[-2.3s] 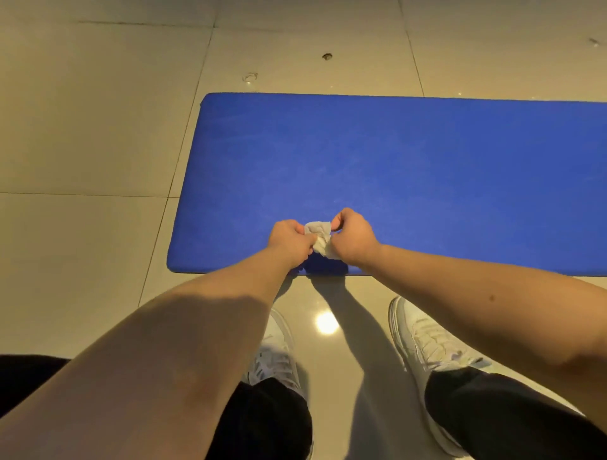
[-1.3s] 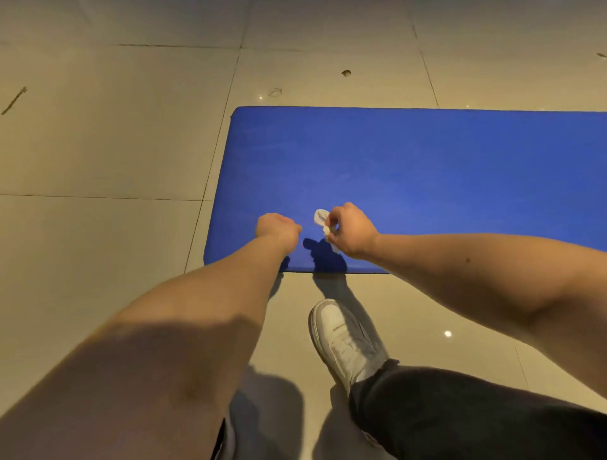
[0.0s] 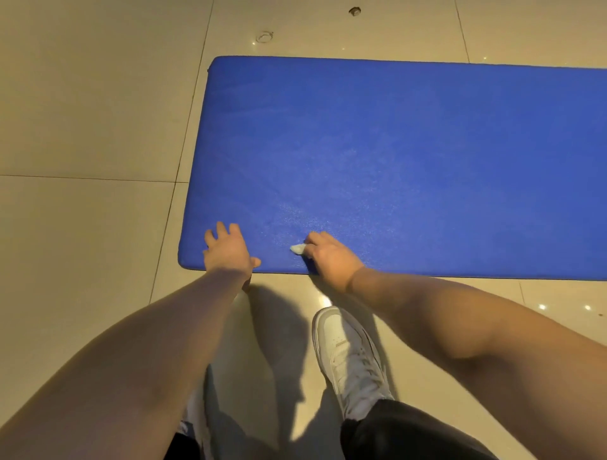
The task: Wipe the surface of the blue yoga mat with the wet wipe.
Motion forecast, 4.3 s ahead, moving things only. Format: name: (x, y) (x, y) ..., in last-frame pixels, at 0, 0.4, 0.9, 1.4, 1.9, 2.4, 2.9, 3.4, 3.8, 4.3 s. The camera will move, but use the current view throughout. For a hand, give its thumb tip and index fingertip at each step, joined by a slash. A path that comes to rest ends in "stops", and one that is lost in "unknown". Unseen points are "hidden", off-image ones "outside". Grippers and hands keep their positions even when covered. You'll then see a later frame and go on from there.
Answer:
white wet wipe: (299, 249) (310, 234) (318, 225) (274, 219) (344, 182) (330, 178) (305, 177) (364, 158) (286, 171) (345, 146)
left hand: (257, 258)/(233, 230) (258, 259)/(235, 232) (260, 259)/(234, 230) (259, 230)/(232, 210) (264, 237)/(247, 194) (272, 218)/(249, 201) (271, 218)/(262, 179) (272, 218)/(263, 180) (272, 219)/(263, 183) (273, 221)/(262, 187)
right hand: (315, 257)/(297, 242) (309, 243)/(317, 247) (323, 232)/(319, 224) (270, 239)/(271, 241) (347, 192)/(346, 190) (323, 183)/(332, 189) (303, 187)/(304, 194) (368, 167)/(370, 166) (283, 179)/(287, 186) (342, 161)/(347, 151)

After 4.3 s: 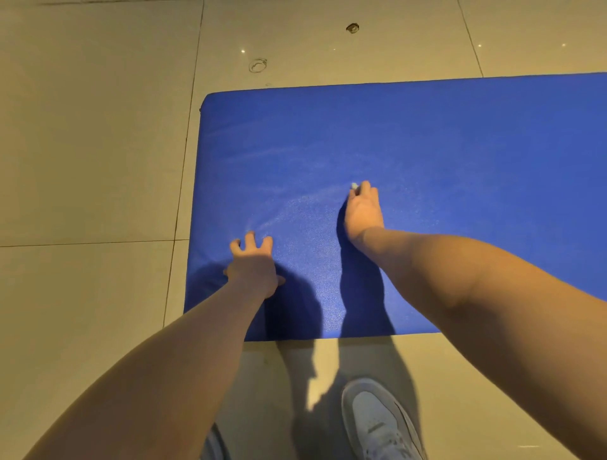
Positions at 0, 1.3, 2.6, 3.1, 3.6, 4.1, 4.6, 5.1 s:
white wet wipe: (355, 187) (360, 167) (298, 180) (324, 180) (344, 146) (340, 137) (289, 147) (333, 120)
left hand: (283, 280)/(267, 241) (282, 251)/(265, 209) (284, 252)/(267, 208) (283, 222)/(264, 208) (287, 206)/(262, 175) (271, 198)/(258, 175) (276, 199)/(254, 157) (276, 200)/(252, 162)
right hand: (353, 205)/(358, 191) (363, 180)/(360, 176) (305, 190)/(299, 185) (337, 187)/(330, 193) (337, 161)/(340, 163) (352, 155)/(343, 150) (298, 169)/(293, 152) (329, 135)/(330, 116)

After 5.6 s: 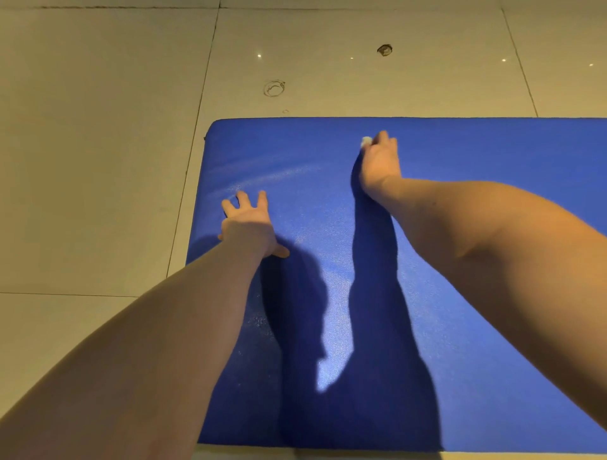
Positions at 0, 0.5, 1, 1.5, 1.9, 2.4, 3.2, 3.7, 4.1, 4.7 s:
white wet wipe: (366, 142) (295, 154) (364, 132) (322, 136) (358, 133) (300, 132) (314, 118) (359, 129) (313, 167) (299, 230)
left hand: (290, 255)/(262, 190) (291, 255)/(262, 188) (292, 255)/(262, 188) (292, 254)/(263, 188) (291, 254)/(262, 188) (290, 255)/(263, 189) (291, 254)/(264, 188) (290, 255)/(262, 189) (289, 249)/(256, 199) (302, 243)/(296, 233)
right hand: (370, 161)/(362, 156) (310, 169)/(302, 156) (371, 147)/(370, 136) (325, 154)/(325, 153) (366, 140)/(363, 137) (312, 162)/(301, 152) (320, 140)/(316, 131) (373, 141)/(367, 139) (320, 198)/(311, 194) (309, 239)/(299, 234)

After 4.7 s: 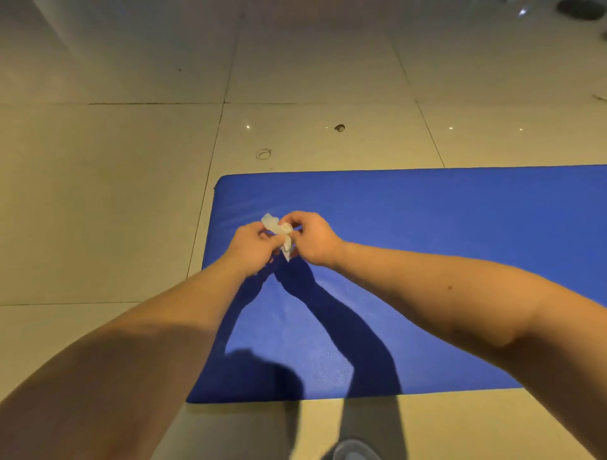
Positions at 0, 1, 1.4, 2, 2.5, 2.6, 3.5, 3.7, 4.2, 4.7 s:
white wet wipe: (282, 232) (268, 232) (259, 207) (274, 203) (290, 201) (291, 202) (289, 178) (257, 192) (300, 171) (241, 177)
left hand: (284, 239)/(280, 235) (258, 243)/(251, 255) (254, 212)/(256, 213) (270, 213)/(272, 210) (247, 217)/(243, 214) (249, 223)/(240, 215) (234, 233)/(232, 208) stops
right hand: (288, 237)/(282, 235) (286, 230)/(294, 212) (277, 224)/(269, 221) (287, 211)/(280, 209) (296, 203)/(296, 204) (302, 205)/(295, 206) (290, 189)/(289, 182) (262, 191)/(260, 185) (305, 178)/(304, 173) (243, 189)/(241, 194)

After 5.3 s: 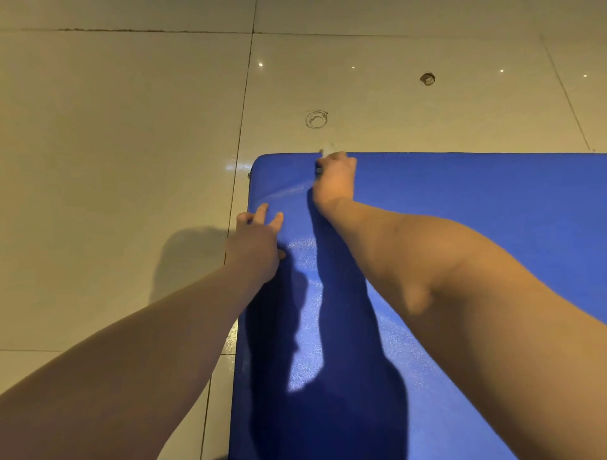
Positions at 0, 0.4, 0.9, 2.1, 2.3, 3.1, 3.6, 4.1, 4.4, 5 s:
white wet wipe: (328, 152) (330, 158) (287, 183) (386, 192) (353, 206) (374, 224) (359, 237) (309, 270) (347, 270) (283, 324)
left hand: (280, 246)/(279, 207) (281, 246)/(278, 208) (284, 245)/(279, 207) (287, 278)/(264, 236) (289, 279)/(265, 235) (276, 306)/(255, 277) (284, 310)/(259, 273) (276, 347)/(252, 307) (275, 324)/(258, 293) (275, 370)/(257, 329)
right hand: (326, 178)/(319, 171) (347, 175)/(329, 152) (300, 211)/(290, 207) (386, 220)/(396, 185) (337, 236)/(342, 209) (366, 249)/(370, 229) (367, 259)/(359, 236) (316, 296)/(312, 279) (357, 302)/(345, 260) (296, 353)/(289, 322)

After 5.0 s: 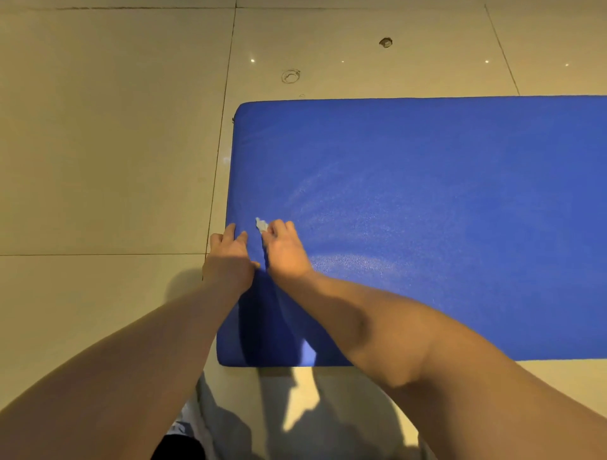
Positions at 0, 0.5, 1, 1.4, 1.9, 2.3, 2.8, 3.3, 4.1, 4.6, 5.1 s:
white wet wipe: (262, 226) (331, 212) (337, 226) (324, 228) (272, 264) (336, 237) (292, 274) (285, 287) (316, 313) (336, 330) (277, 348)
left hand: (256, 261)/(241, 231) (256, 264)/(242, 244) (275, 284)/(242, 244) (270, 283)/(243, 247) (256, 301)/(241, 263) (257, 301)/(241, 264) (262, 308)/(240, 279) (263, 323)/(239, 288) (252, 331)/(235, 305) (246, 337)/(233, 309) (242, 344)/(232, 316)
right hand: (272, 247)/(267, 226) (342, 221)/(334, 219) (356, 230)/(353, 226) (336, 242)/(337, 243) (294, 272)/(289, 272) (349, 248)/(346, 239) (303, 277)/(304, 283) (297, 297)/(298, 299) unknown

